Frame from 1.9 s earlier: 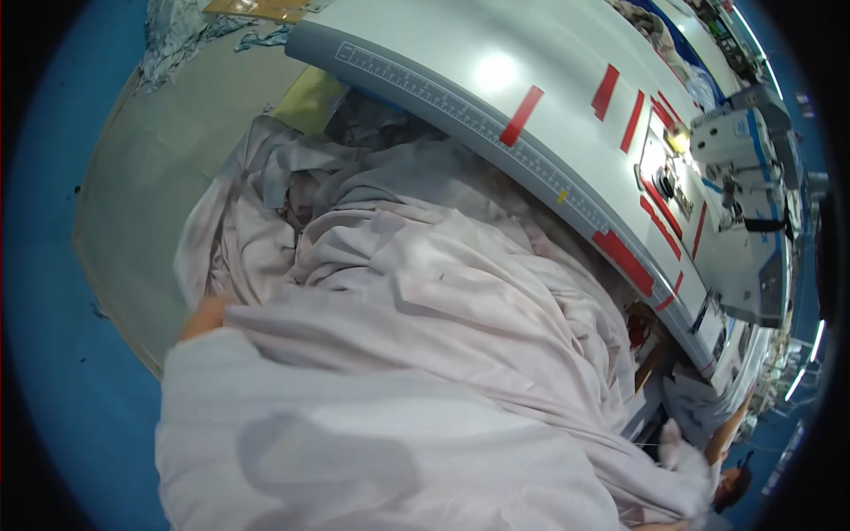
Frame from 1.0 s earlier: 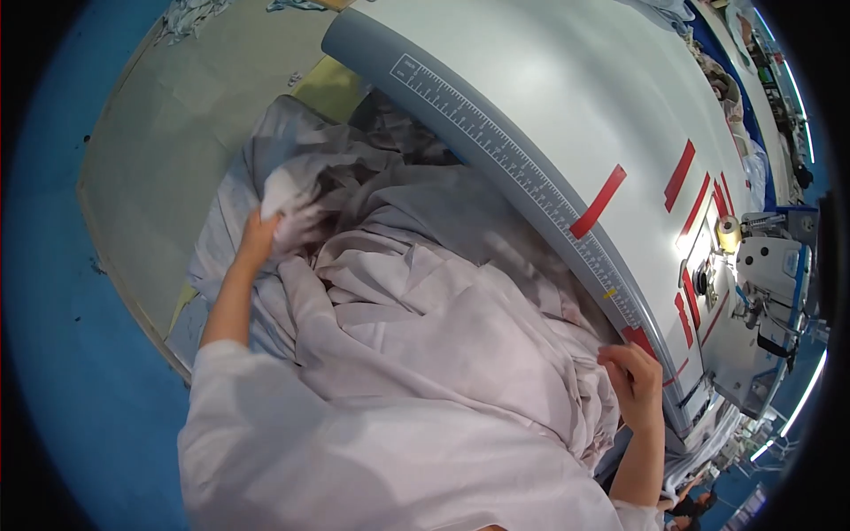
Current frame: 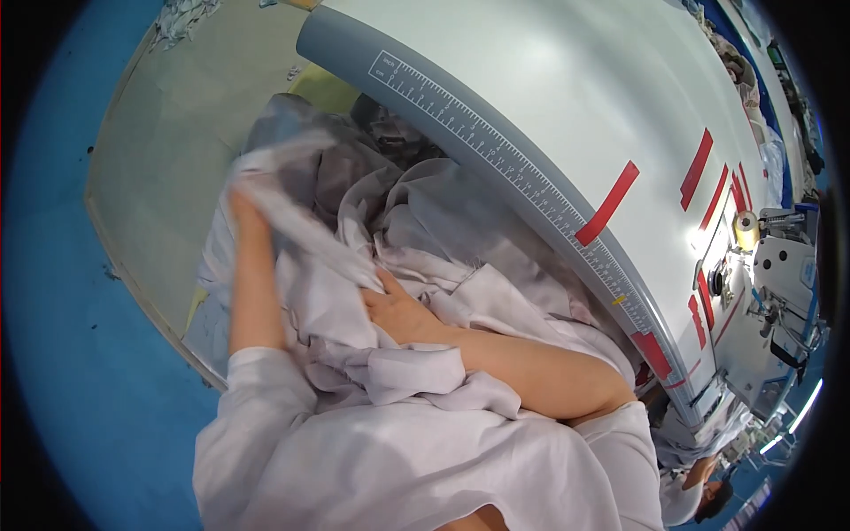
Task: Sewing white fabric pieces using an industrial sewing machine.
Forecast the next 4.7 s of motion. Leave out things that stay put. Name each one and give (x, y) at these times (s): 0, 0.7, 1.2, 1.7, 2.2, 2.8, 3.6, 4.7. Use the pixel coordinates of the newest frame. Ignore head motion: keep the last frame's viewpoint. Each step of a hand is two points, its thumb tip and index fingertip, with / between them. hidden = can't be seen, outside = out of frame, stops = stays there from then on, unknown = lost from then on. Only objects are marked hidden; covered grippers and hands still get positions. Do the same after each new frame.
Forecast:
large white fabric with faint floral print: (372, 279) (360, 307) (325, 395) (687, 289) (487, 200) (592, 266) (614, 302) (521, 411)
right hand: (344, 359)/(329, 345) (227, 321)/(210, 180) unknown

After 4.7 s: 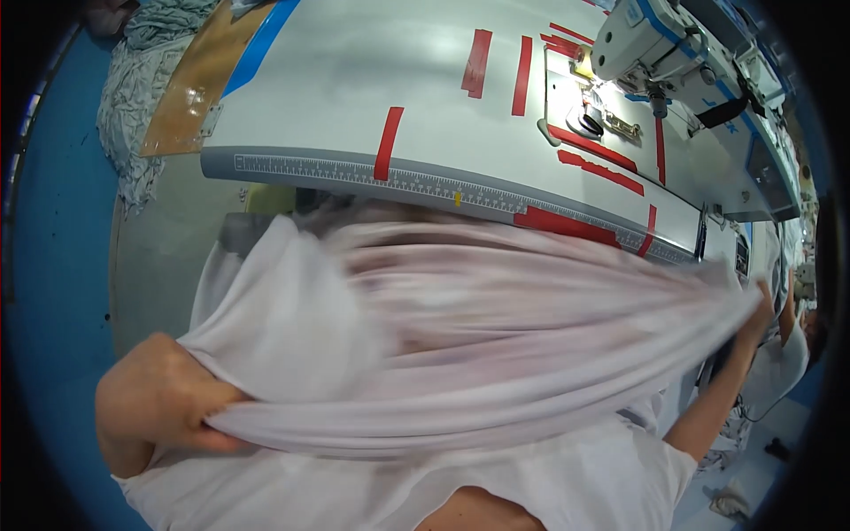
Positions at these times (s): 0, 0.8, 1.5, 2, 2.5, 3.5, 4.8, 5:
large white fabric with faint floral print: (432, 332) (471, 178) (444, 144) (504, 144) (509, 162) (514, 162) stops
left hand: (245, 432)/(247, 405) (366, 137)/(363, 57) (376, 40)/outside (461, 44)/(460, 23) (497, 195)/(551, 143) (506, 190)/(554, 130) (530, 195)/(559, 131) (538, 190)/(564, 127)
right hand: (750, 289)/(750, 291) (627, 361)/(639, 335) (486, 176)/(481, 138) (547, 179)/(546, 159) (572, 188)/(577, 166) (581, 156)/(584, 144) (581, 157)/(586, 142) (594, 176)/(601, 159)

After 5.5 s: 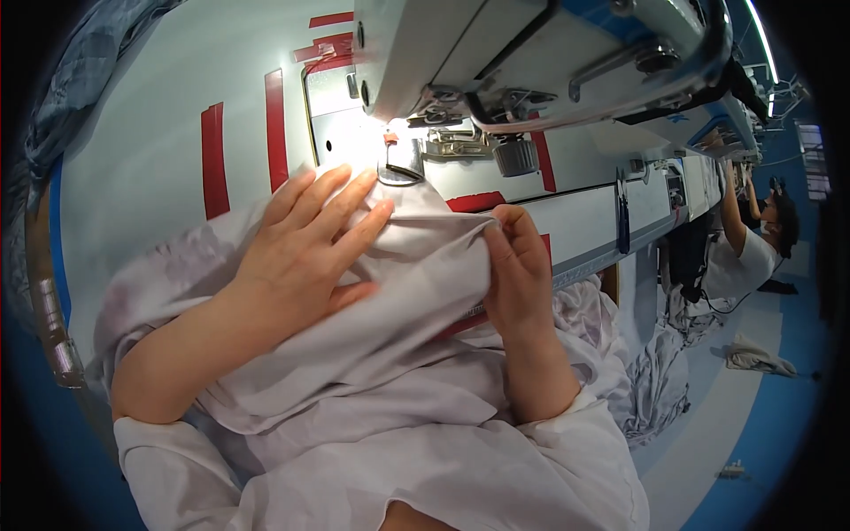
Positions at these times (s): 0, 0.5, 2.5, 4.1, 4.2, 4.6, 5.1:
large white fabric with faint floral print: (345, 319) (348, 319) (350, 296) (372, 360) (372, 357) (362, 322) (350, 357)
left hand: (367, 288)/(387, 206) (373, 290)/(391, 216) (386, 190)/(386, 185) (298, 343)/(255, 283) (279, 323)/(230, 262) (237, 186)/(199, 126) (196, 114)/(185, 70)
right hand: (488, 226)/(485, 221) (454, 284)/(467, 244) (428, 157)/(447, 137) (448, 380)/(448, 380) (449, 384)/(448, 384) (455, 389)/(464, 390) (506, 485)/(517, 466)

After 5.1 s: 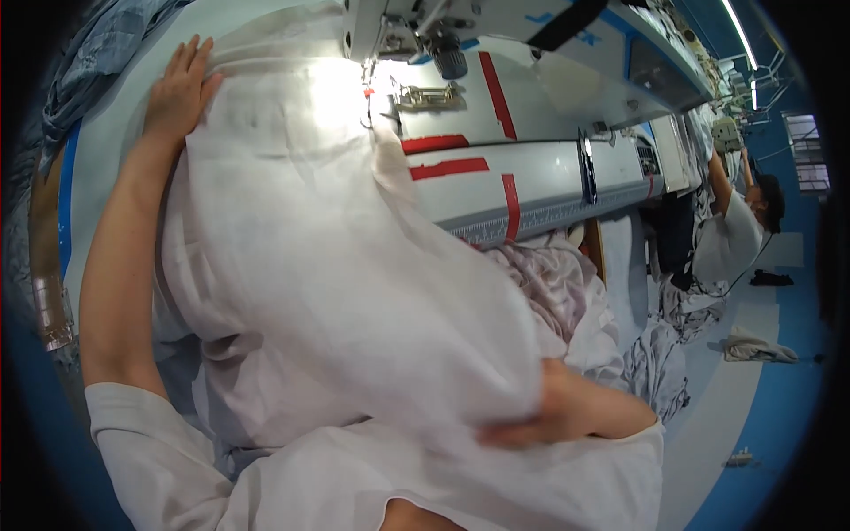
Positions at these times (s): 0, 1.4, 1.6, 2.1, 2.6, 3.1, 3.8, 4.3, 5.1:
large white fabric with faint floral print: (332, 265) (341, 250) (334, 238) (339, 234) (352, 310) (342, 296) (350, 251) (345, 271) (347, 312)
left hand: (221, 79)/(217, 42) (220, 131)/(188, 90) (221, 102)/(190, 64) (284, 165)/(247, 103) (322, 299)/(322, 280) (428, 405)/(419, 393) (215, 125)/(200, 130) (275, 140)/(260, 82) (438, 415)/(421, 403)
right hand: (492, 436)/(504, 416) (437, 371)/(445, 376) (435, 362)/(445, 369) (470, 418)/(467, 407) (432, 424)/(451, 423) (428, 356)/(421, 346) (445, 367)/(451, 371) (463, 424)/(494, 414) (428, 355)/(420, 346)

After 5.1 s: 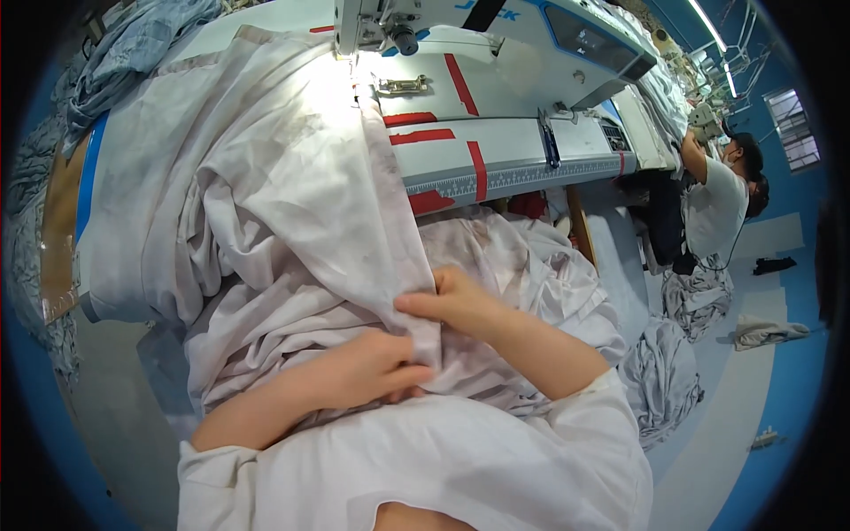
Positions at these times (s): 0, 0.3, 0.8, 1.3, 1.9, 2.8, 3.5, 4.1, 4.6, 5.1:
large white fabric with faint floral print: (325, 252) (337, 247) (323, 226) (314, 212) (304, 251) (333, 216) (329, 210) stops
dark-handled thread snips: (549, 142) (549, 142) (549, 142) (549, 142) (549, 142) (549, 142) (553, 133) (365, 253) (373, 205) (402, 211)
loose white thread: hidden hidden hidden hidden hidden hidden (328, 229) (319, 218) (346, 225) (347, 267)
left hand: (419, 360)/(403, 355) (221, 198)/(199, 173) (205, 127)/(190, 121) (196, 86)/(187, 78) (147, 197)/(136, 179) (359, 165)/(353, 147) (331, 235)/(325, 234) (316, 223)/(309, 218) (332, 243)/(331, 239) (332, 285)/(332, 274)
right hand: (404, 298)/(398, 298) (427, 334)/(436, 341) (436, 319)/(444, 327) (424, 311)/(435, 326) (410, 363)/(423, 353) (434, 368)/(463, 358) (548, 138)/(569, 124) (379, 227)/(356, 286) (384, 176)/(362, 222) (410, 186)/(394, 235)

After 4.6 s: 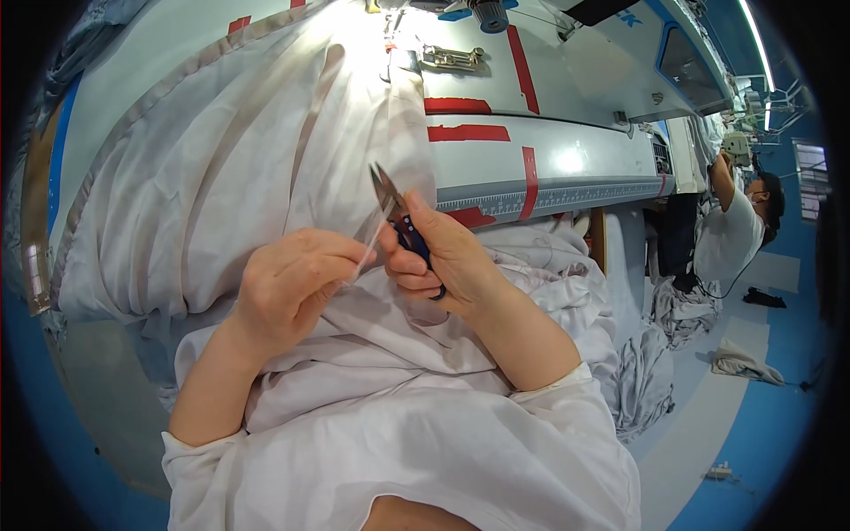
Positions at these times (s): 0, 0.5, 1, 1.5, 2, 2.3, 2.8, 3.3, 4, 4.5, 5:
large white fabric with faint floral print: (339, 232) (339, 232) (339, 232) (339, 232) (339, 232) (339, 232) (361, 315) (357, 286) (333, 223) (311, 192) (333, 202)
dark-handled thread snips: (404, 226) (442, 241) (413, 281) (421, 283) (567, 208) (624, 131) (634, 128) stops
loose white thread: (368, 252) (365, 303) (370, 350) (361, 365) (155, 317) hidden hidden hidden hidden hidden hidden
left hand: (348, 273)/(348, 273) (345, 320)/(348, 316) (355, 376)/(360, 379) (349, 392)/(350, 386) (132, 352)/(101, 343) (287, 316)/(276, 251) (259, 202)/(258, 148) (451, 381)/(426, 376) (227, 88)/(187, 53) (190, 39)/(196, 9) (294, 193)/(295, 101)
right hand: (421, 185)/(387, 246) (454, 205)/(427, 270) (415, 249)/(401, 303) (423, 246)/(413, 301) (569, 172)/(560, 177) (609, 131)/(626, 125) (443, 413)/(462, 401) (438, 313)/(434, 305) (448, 350)/(455, 354) (448, 339)/(483, 347) (428, 371)/(427, 363)

